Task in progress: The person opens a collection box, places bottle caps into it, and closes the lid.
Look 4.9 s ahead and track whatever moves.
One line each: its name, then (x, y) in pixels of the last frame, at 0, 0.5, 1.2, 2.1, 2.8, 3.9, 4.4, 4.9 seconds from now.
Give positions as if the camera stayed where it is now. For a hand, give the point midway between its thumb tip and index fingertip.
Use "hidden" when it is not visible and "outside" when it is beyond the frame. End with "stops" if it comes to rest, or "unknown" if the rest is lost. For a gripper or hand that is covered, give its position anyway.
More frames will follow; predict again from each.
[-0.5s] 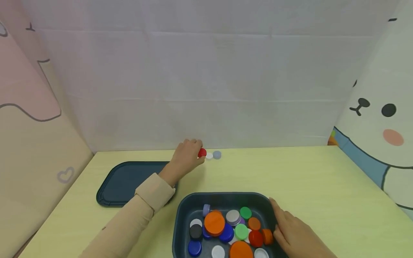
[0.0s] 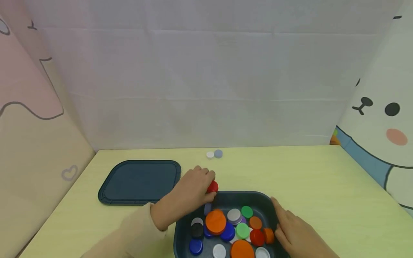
red bottle cap: (213, 187) (216, 240) (214, 253) (210, 250) stops
left hand: (212, 189) (217, 240) (213, 248) (211, 183) (203, 154) (206, 156) stops

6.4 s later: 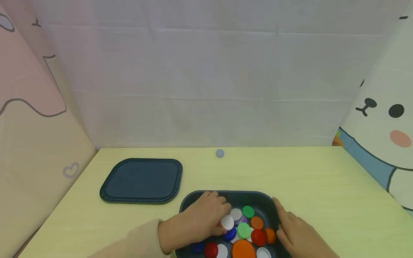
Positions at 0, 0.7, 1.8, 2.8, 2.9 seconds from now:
white bottle cap: (227, 222) (228, 247) (223, 246) stops
left hand: (226, 224) (229, 245) (225, 180) (217, 154) (217, 154)

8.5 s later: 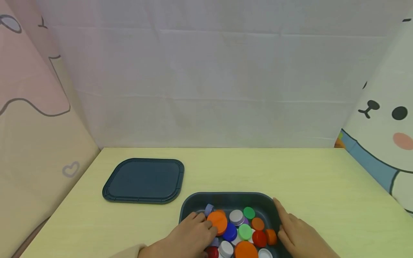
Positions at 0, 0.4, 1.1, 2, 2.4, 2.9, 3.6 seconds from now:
left hand: (210, 249) (210, 245) (194, 204) (139, 168) (117, 172) (109, 175) (107, 176)

